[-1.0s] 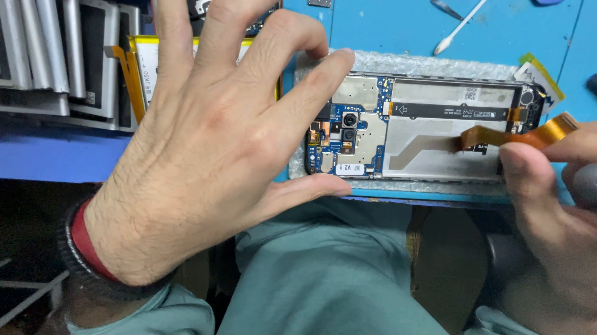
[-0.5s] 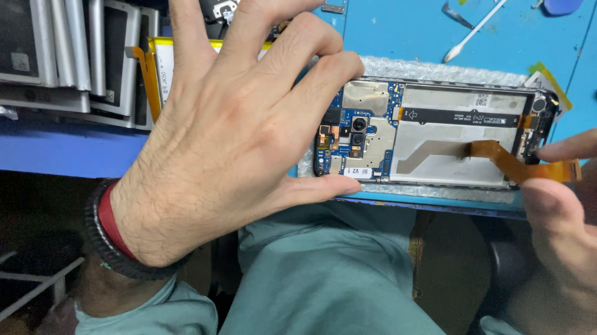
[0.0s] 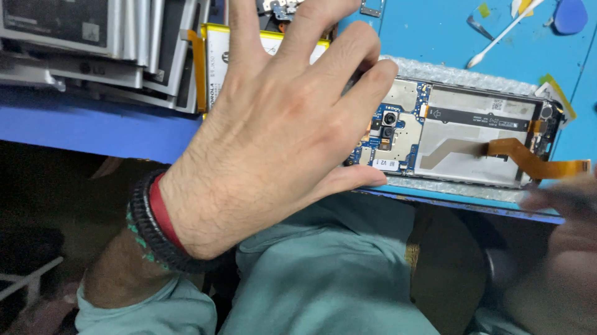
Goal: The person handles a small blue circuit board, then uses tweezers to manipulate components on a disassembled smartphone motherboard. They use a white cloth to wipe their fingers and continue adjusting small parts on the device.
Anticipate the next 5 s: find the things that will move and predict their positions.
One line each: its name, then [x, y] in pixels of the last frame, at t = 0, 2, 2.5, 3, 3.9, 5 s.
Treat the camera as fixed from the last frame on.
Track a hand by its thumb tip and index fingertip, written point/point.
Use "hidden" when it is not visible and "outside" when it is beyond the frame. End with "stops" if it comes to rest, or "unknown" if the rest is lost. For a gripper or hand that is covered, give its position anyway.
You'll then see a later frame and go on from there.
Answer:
left hand: [379, 180]/[359, 73] [375, 189]/[387, 61] [382, 188]/[384, 67] [371, 186]/[383, 68] [376, 191]/[405, 66] [386, 180]/[454, 94]
right hand: [561, 178]/[571, 151] [593, 143]/outside outside outside outside outside

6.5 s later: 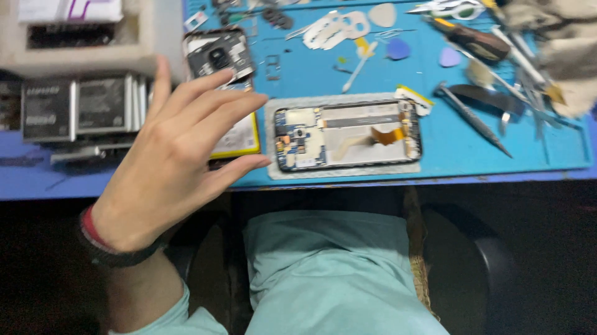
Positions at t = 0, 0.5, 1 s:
left hand: [265, 163]/[262, 103] [258, 190]/[208, 124] [257, 184]/[203, 131]

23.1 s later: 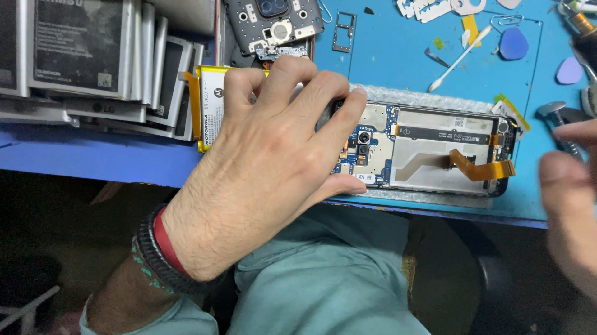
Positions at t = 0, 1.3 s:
left hand: [357, 197]/[352, 98] [334, 182]/[305, 83]
right hand: [556, 161]/[558, 132] [409, 129]/[410, 114]

